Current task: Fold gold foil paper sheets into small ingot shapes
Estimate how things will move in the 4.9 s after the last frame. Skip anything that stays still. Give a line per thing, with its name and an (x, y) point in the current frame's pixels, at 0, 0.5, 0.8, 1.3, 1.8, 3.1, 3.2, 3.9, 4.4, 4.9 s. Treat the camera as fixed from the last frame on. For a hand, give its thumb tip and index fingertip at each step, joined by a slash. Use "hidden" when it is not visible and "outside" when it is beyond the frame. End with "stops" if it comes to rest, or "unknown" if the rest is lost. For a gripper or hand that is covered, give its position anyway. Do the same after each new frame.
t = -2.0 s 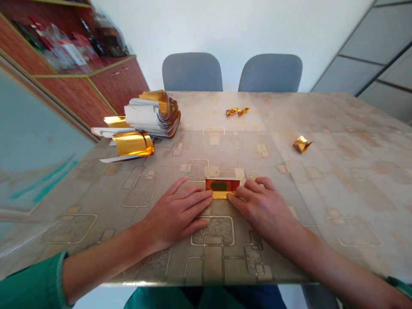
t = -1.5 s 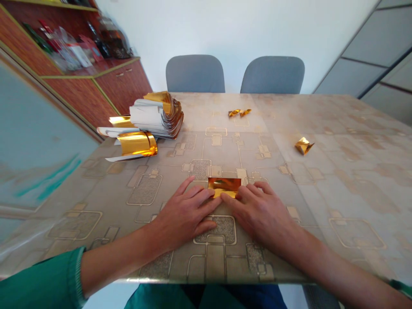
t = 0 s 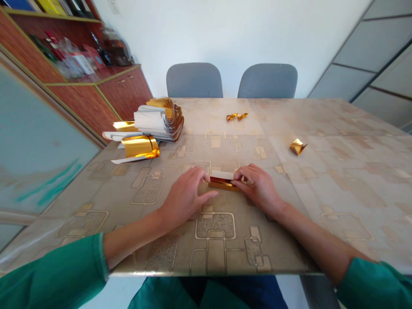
gold foil paper sheet with white back: (221, 180) (225, 175) (225, 173) (230, 177) (225, 177) (225, 177) (225, 179) (225, 175) (224, 178) (224, 183)
left hand: (215, 191)/(210, 184) (223, 180)/(226, 163) (221, 179)/(219, 171) (214, 181)/(225, 174) (202, 186)/(214, 178) (217, 195)/(214, 189) (217, 198)/(216, 188) (217, 195)/(214, 188) (216, 194)/(215, 191) (217, 202)/(218, 190)
right hand: (235, 181)/(237, 184) (236, 177)/(239, 180) (233, 180)/(232, 173) (242, 183)/(240, 185) (234, 200)/(232, 196) (230, 195)/(230, 191) (230, 197)/(229, 191) (234, 201)/(233, 190) (235, 196)/(230, 188) (242, 200)/(230, 191)

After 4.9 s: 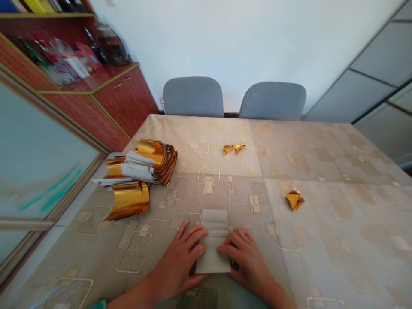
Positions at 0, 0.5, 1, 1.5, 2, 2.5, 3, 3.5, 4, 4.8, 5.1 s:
left hand: (204, 269)/(206, 254) (206, 274)/(205, 254) (204, 269)/(205, 253) (206, 275)/(203, 254) (206, 257)/(204, 253) (207, 253)/(204, 253) (207, 272)/(205, 253) (208, 270)/(207, 254) (209, 266)/(207, 255) stops
right hand: (230, 263)/(218, 254) (234, 264)/(219, 255) (225, 262)/(220, 255) (221, 256)/(221, 252) (221, 256)/(221, 252) (222, 252)/(222, 252) (232, 258)/(222, 253) (235, 255)/(221, 252) (234, 252)/(221, 248) (236, 257)/(222, 252) (232, 262)/(221, 253)

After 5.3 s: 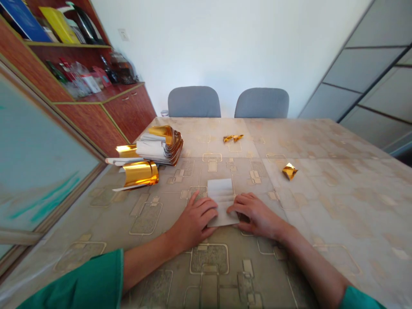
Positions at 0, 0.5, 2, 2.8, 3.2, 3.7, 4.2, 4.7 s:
left hand: (215, 226)/(218, 219) (220, 235)/(220, 219) (224, 239)/(222, 215) (223, 227)/(220, 211) (213, 226)/(216, 219) (217, 216)/(213, 216) (213, 210)/(208, 213) (214, 211)/(209, 211)
right hand: (236, 224)/(229, 216) (249, 218)/(240, 210) (240, 224)/(233, 208) (243, 216)/(236, 215) (244, 221)/(233, 214) (236, 215)/(234, 217) (235, 213)/(234, 213) (234, 210)/(236, 212)

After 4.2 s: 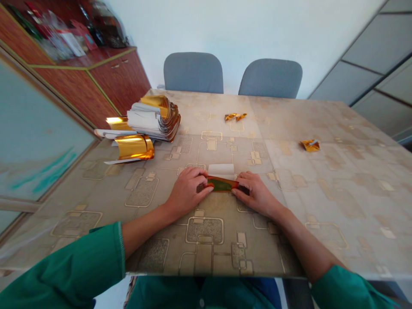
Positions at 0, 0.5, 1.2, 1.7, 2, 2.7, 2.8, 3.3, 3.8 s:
left hand: (210, 187)/(205, 190) (211, 187)/(206, 187) (211, 187)/(210, 179) (213, 186)/(215, 177) (213, 185)/(212, 182) (210, 184)/(212, 185) (211, 184)/(213, 183) stops
right hand: (232, 190)/(231, 191) (231, 188)/(233, 190) (229, 187)/(231, 188) (231, 184)/(230, 185) (232, 183)/(231, 185) (235, 183)/(231, 183) (234, 182)/(231, 183) (237, 185)/(231, 184) (232, 184)/(227, 182)

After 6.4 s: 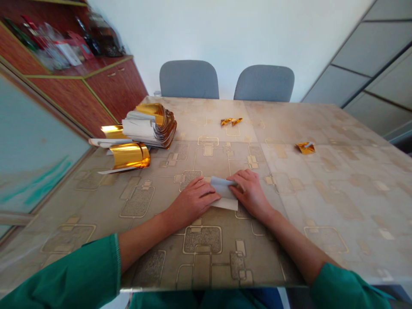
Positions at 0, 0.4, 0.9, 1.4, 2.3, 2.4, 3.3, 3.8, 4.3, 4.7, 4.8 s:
gold foil paper sheet with white back: (223, 192) (221, 196) (221, 199) (223, 197) (222, 202) (222, 202) (221, 191) (222, 188) stops
left hand: (214, 200)/(219, 200) (214, 199)/(218, 188) (211, 199)/(219, 196) (211, 199)/(218, 195) (208, 200)/(217, 198) (209, 200)/(216, 199) (211, 199)/(216, 193) stops
right hand: (230, 186)/(225, 183) (225, 194)/(221, 192) (230, 200)/(224, 195) (231, 193)/(225, 190) (231, 195)/(228, 194) (229, 202)/(227, 194) (236, 197)/(232, 185) (237, 199)/(229, 196) (231, 197)/(228, 195) stops

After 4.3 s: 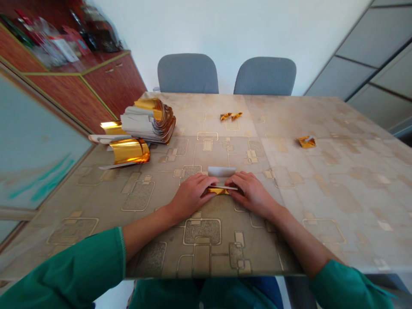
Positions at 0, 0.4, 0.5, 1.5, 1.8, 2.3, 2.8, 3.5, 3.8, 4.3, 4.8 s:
left hand: (214, 193)/(217, 185) (215, 192)/(217, 185) (215, 192)/(217, 185) (215, 191)/(218, 173) (215, 191)/(219, 177) (214, 191)/(216, 178) (215, 191)/(216, 178) (214, 193)/(217, 188) (214, 193)/(217, 191) (209, 193)/(218, 193) (216, 195)/(215, 195)
right hand: (230, 191)/(227, 189) (230, 191)/(227, 189) (230, 191)/(227, 190) (234, 191)/(229, 190) (232, 190)/(229, 189) (228, 188)/(227, 179) (229, 186)/(226, 179) (229, 190)/(227, 191) (233, 191)/(226, 192) (227, 203)/(222, 193) (231, 191)/(224, 164)

